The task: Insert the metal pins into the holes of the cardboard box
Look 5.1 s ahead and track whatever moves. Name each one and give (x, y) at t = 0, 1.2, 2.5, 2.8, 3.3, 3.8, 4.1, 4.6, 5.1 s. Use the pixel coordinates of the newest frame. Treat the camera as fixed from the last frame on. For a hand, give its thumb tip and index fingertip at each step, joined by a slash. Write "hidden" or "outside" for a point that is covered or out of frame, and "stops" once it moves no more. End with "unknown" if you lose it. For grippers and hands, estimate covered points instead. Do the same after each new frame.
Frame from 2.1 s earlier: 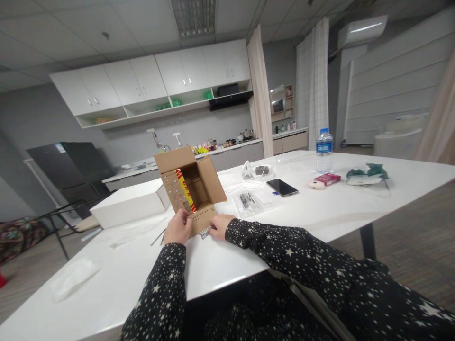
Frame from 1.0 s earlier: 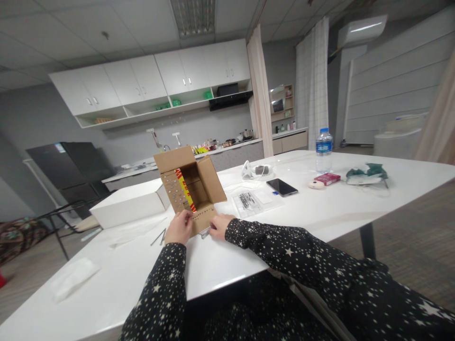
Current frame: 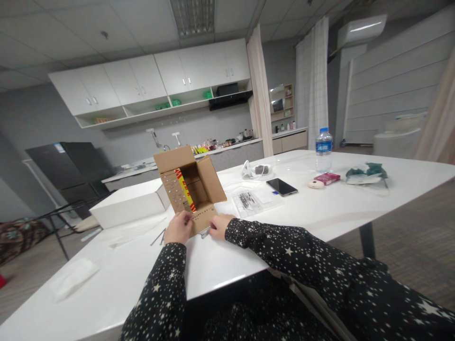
left hand: (190, 220)/(191, 218) (192, 223)/(192, 217) (206, 230)/(203, 233) stops

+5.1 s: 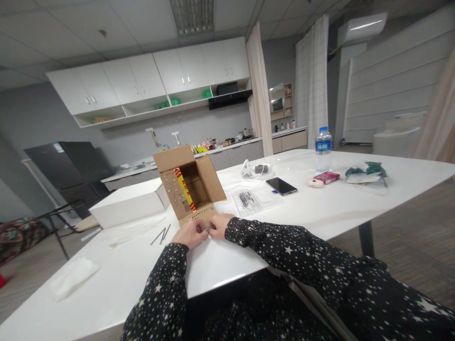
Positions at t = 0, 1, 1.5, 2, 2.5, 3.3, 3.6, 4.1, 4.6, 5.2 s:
small silver metal pin: (206, 229) (207, 228) (206, 227) (201, 220) (194, 210) (191, 211) (191, 212) (186, 211) (184, 210) (187, 212)
left hand: (206, 231)/(202, 234) (207, 231)/(203, 235) (206, 229)/(201, 232) (200, 223)/(200, 222) (195, 213)/(196, 212) (192, 215)/(193, 212) (193, 213)/(193, 212) (187, 213)/(188, 213) (187, 214)/(184, 209) (187, 215)/(188, 209)

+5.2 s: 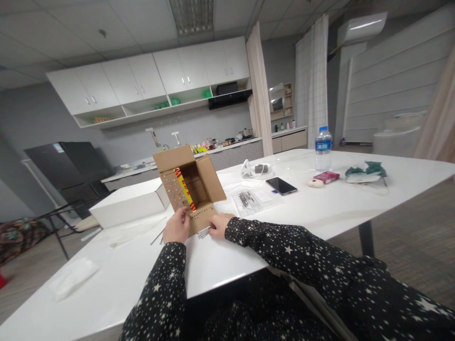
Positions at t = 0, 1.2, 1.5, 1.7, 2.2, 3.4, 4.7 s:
left hand: (187, 215)/(188, 209) (190, 212)/(191, 211) (191, 215)/(192, 214) (194, 218)/(195, 216) (205, 229)/(205, 231) stops

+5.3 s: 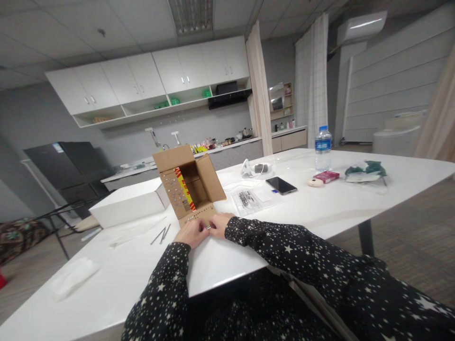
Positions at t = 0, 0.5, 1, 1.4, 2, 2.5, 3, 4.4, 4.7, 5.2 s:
small silver metal pin: (206, 228) (206, 226) (206, 218) (200, 214) (197, 212) (192, 212) stops
left hand: (209, 229)/(203, 233) (207, 228)/(203, 230) (204, 221)/(204, 222) (200, 216)/(202, 214) (199, 213)/(200, 209) (193, 213)/(195, 212) (193, 213)/(194, 213) (192, 215)/(191, 218) stops

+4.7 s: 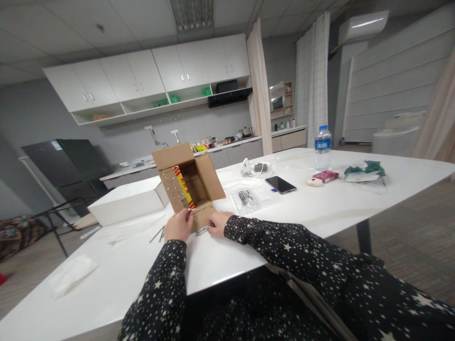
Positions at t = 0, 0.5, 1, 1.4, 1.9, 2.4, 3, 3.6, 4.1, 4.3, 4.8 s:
left hand: (192, 213)/(190, 216) (193, 212)/(191, 215) (193, 213)/(191, 215) (193, 213)/(191, 214) (194, 212)/(191, 214) (193, 212)/(191, 214) (193, 212)/(191, 214) (193, 213)/(193, 213) (193, 213)/(193, 210) (193, 214)/(192, 211) (199, 218)/(199, 218)

